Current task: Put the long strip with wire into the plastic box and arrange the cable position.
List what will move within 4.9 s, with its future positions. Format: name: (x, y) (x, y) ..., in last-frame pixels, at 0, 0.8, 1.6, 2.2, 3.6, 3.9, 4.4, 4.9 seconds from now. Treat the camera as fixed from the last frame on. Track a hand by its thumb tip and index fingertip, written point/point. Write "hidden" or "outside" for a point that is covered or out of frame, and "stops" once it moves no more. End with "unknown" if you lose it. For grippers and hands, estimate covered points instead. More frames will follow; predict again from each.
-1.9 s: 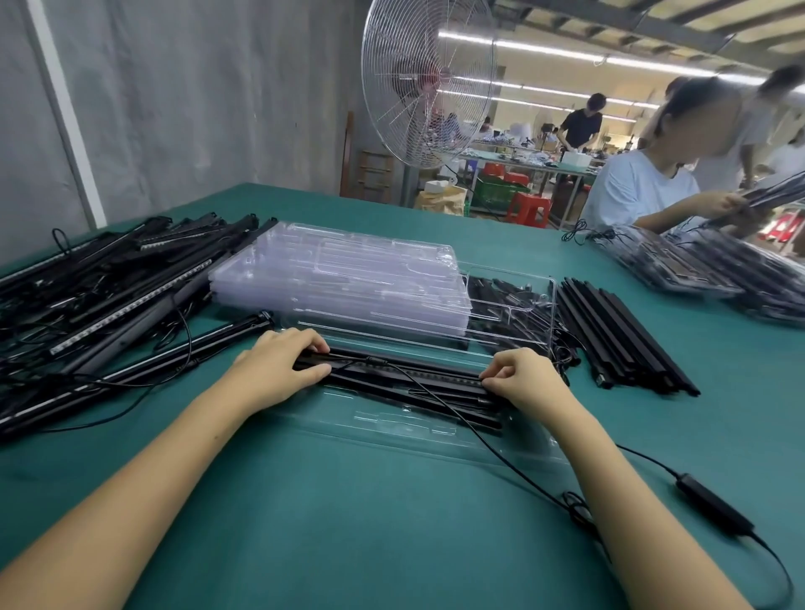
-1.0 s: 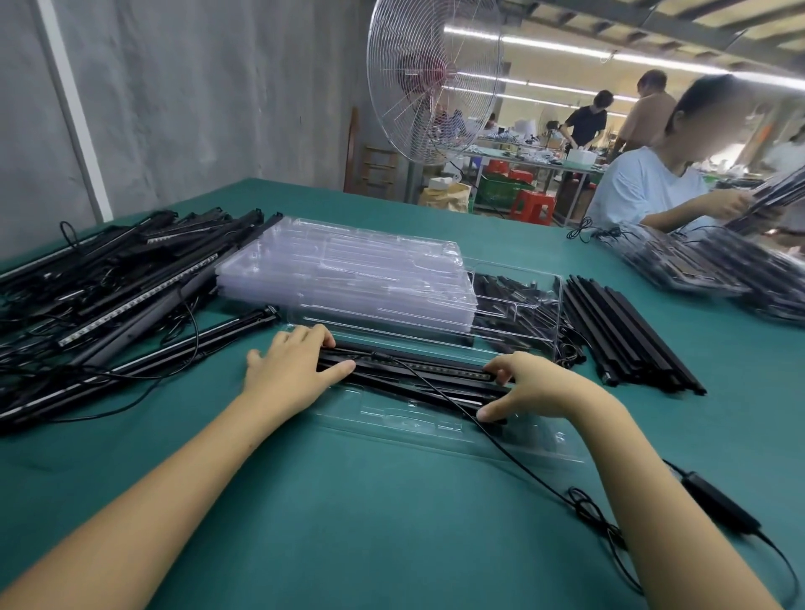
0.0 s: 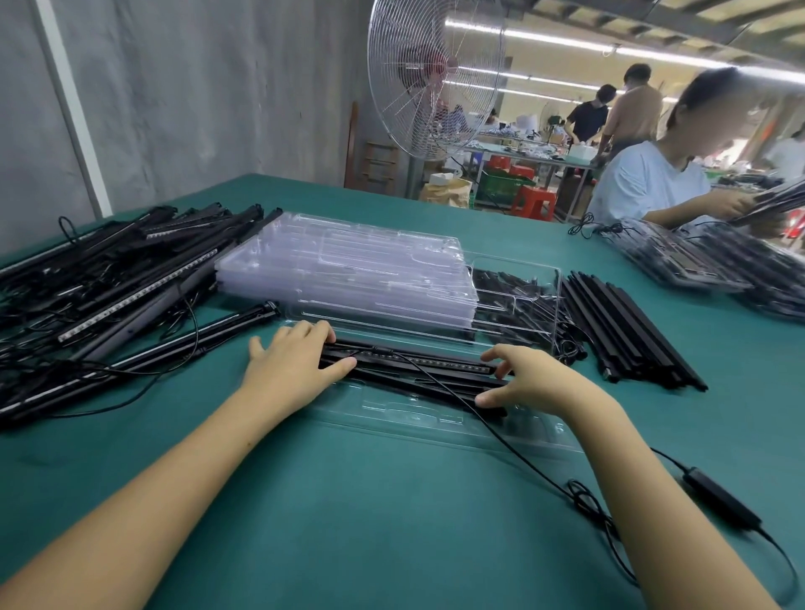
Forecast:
black LED light strip: (410, 370) (396, 367) (373, 361) (392, 345) (383, 363) (382, 363) (384, 365) (388, 368)
left hand: (354, 355)/(333, 338) (313, 340)/(336, 321) (308, 347)/(314, 340) (297, 301)/(303, 305) (308, 349)/(318, 343) (312, 349)/(318, 351) (319, 340)/(329, 330) (326, 344)/(329, 339)
right hand: (470, 399)/(475, 352) (475, 381)/(465, 383) (446, 368)/(441, 370) (473, 331)/(445, 327) (452, 380)/(453, 369) (444, 387)/(447, 378) (444, 389)/(454, 379) (445, 402)/(457, 392)

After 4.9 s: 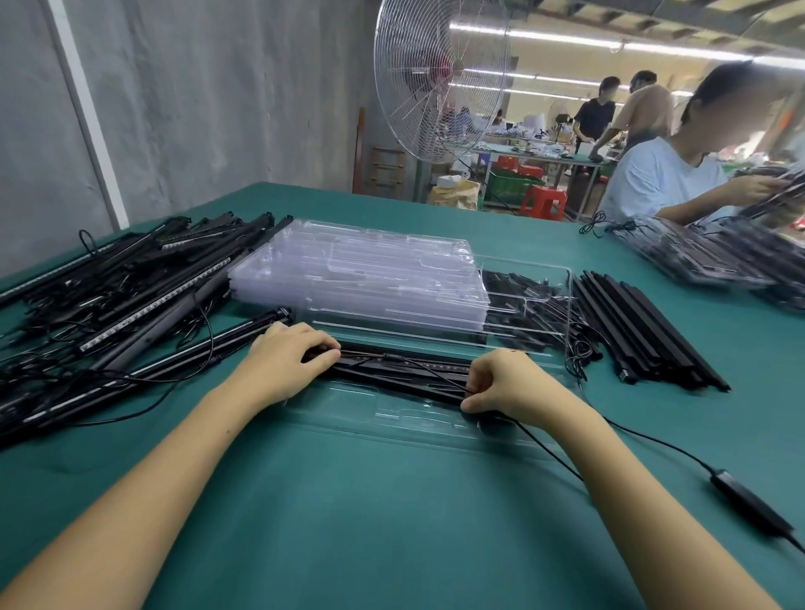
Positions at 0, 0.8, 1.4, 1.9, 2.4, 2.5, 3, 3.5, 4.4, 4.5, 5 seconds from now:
black LED light strip: (400, 372) (414, 373) (422, 375) stops
left hand: (338, 349)/(341, 344) (355, 355)/(347, 345) (350, 354)/(350, 345) (348, 355)/(351, 344) (353, 351)/(366, 336) (353, 351)/(365, 337) (354, 355)/(359, 348) (352, 354)/(379, 342) (350, 356)/(369, 353) (350, 356)/(363, 353) (350, 354)/(358, 355)
right hand: (458, 406)/(470, 397) (519, 362)/(506, 360) (543, 368)/(525, 368) (493, 373)/(490, 370) (479, 372)/(488, 375) (484, 373)/(492, 378) (488, 371)/(491, 374) (488, 370)/(494, 377) (514, 384)/(509, 391) (513, 390)/(503, 392) (520, 390)/(506, 389)

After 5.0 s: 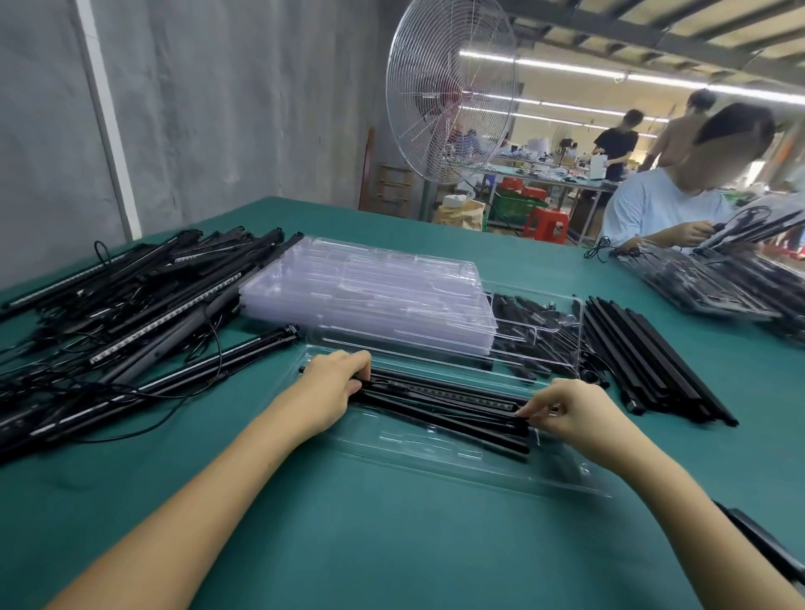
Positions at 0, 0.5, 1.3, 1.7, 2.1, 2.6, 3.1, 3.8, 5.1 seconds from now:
black cable with inline controller: (766, 543) (763, 544) (770, 545) (693, 521) (749, 541) (722, 535) (721, 419) (428, 375) (429, 449)
left hand: (357, 375)/(365, 377) (355, 376)/(382, 386) (387, 393)/(402, 374) (383, 399)/(401, 384) (382, 401)/(400, 383) (375, 397)/(398, 381) (373, 396)/(397, 381) (370, 398)/(399, 380) (376, 370)/(364, 355)
right hand: (527, 419)/(513, 416) (526, 432)/(519, 435) (550, 452)/(542, 458) (558, 441)/(548, 446) outside/(632, 463) (720, 551)/(704, 521) (702, 405)/(714, 403) (442, 368)/(424, 365) (444, 426)/(433, 434)

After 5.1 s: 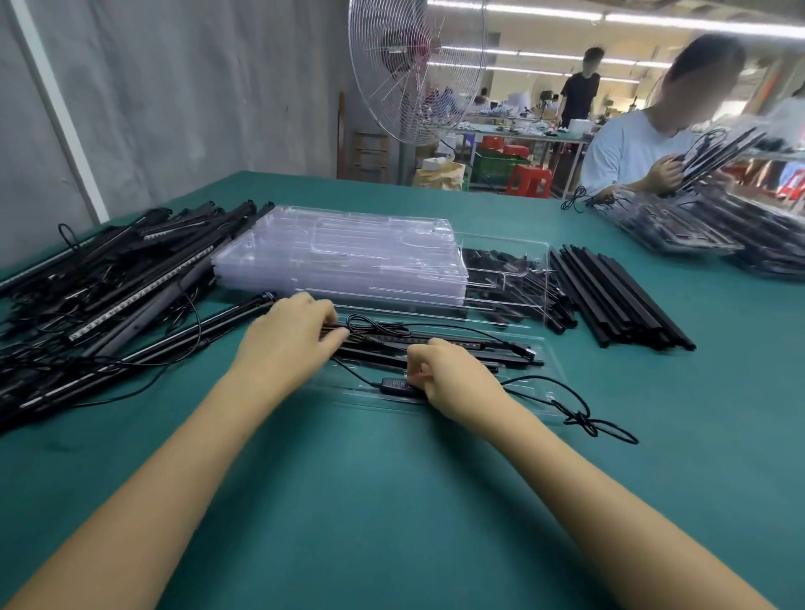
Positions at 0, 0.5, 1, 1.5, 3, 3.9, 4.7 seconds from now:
left hand: (349, 322)/(337, 311) (403, 385)/(369, 322) (401, 384)/(370, 313) (404, 381)/(390, 292) (433, 348)/(440, 352) (428, 348)/(440, 350) (468, 373)/(432, 366)
right hand: (419, 370)/(408, 377) (410, 380)/(410, 383) (417, 381)/(404, 376) (590, 446)/(555, 367) (498, 389)/(475, 359) (517, 381)/(500, 366) (488, 384)/(492, 385)

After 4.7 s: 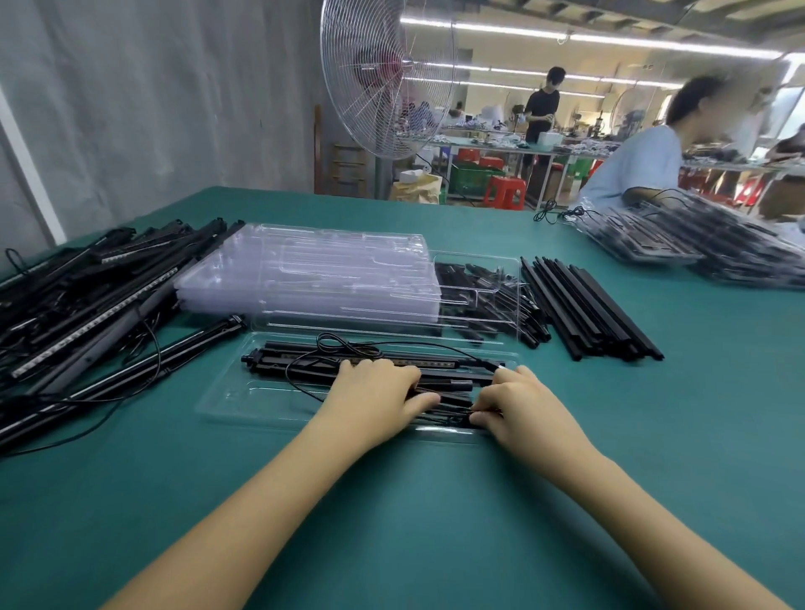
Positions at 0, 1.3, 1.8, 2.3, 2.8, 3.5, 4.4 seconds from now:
left hand: (441, 395)/(406, 388) (451, 416)/(423, 375) (437, 417)/(432, 389) (448, 423)/(464, 408) (408, 392)/(425, 400) (432, 414)/(443, 406) (345, 342)/(367, 343)
right hand: (462, 406)/(467, 405) (497, 425)/(490, 416) (499, 423)/(492, 416) (501, 419)/(489, 412) (502, 419)/(491, 415) (503, 419)/(492, 414) (514, 403)/(465, 398)

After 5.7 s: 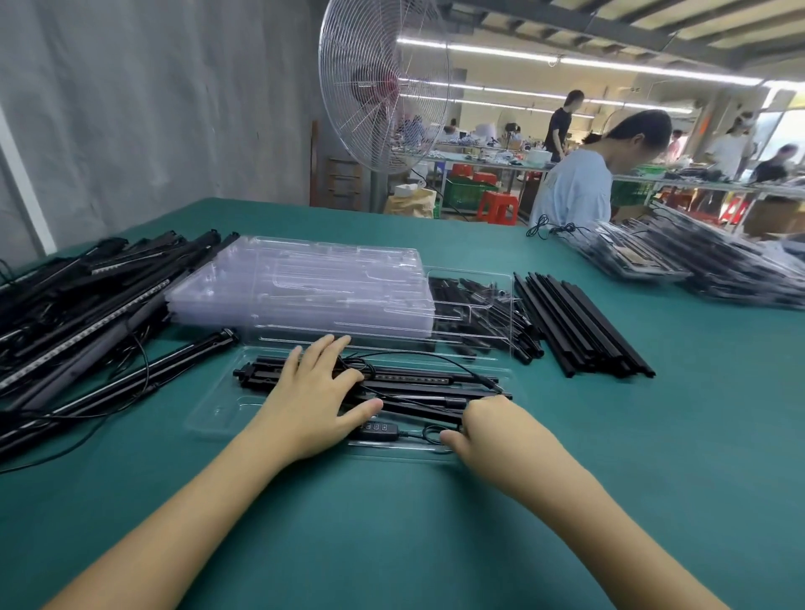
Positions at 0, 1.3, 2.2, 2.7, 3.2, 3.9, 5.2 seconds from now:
black LED light strip: (375, 386) (374, 383) (355, 384) (357, 381) (361, 383) (362, 384) (368, 387)
left hand: (378, 398)/(365, 371) (231, 329)/(245, 314) (69, 278)/(64, 260) (202, 474)/(180, 448) (188, 428)/(173, 410) (349, 410)/(346, 365) (352, 418)/(359, 367)
right hand: (437, 428)/(482, 442) (483, 373)/(498, 384) (207, 308)/(212, 299) (336, 375)/(341, 372) (336, 383)/(339, 382) (387, 363)/(362, 376) (451, 397)/(438, 399)

